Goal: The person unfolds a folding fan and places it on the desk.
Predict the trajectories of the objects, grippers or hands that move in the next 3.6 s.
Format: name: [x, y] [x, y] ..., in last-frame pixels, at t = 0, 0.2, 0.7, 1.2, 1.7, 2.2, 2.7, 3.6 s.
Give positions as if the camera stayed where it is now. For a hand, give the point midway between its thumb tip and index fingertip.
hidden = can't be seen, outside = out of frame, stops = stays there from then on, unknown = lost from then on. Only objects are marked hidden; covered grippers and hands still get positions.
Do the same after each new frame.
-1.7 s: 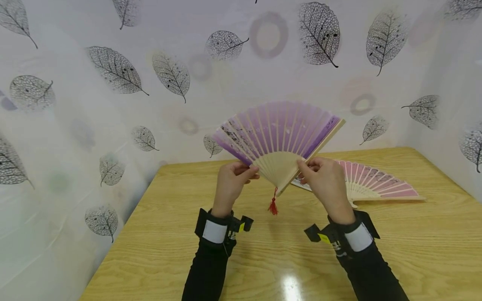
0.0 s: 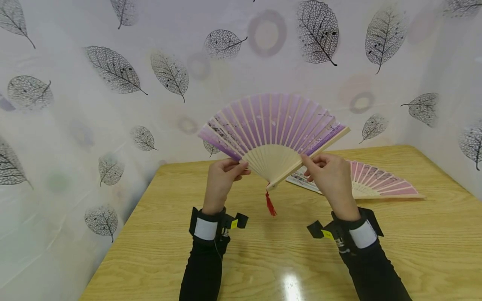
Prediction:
purple folding fan with red tassel: [274, 137] [274, 137] [272, 133] [271, 131] [270, 126] [267, 123] [265, 122] [252, 125]
left hand: [247, 163] [246, 163] [243, 160] [241, 158] [239, 156] [234, 155] [232, 154] [221, 155]
right hand: [304, 162] [304, 162] [304, 160] [304, 159] [305, 157] [303, 156] [302, 157] [289, 161]

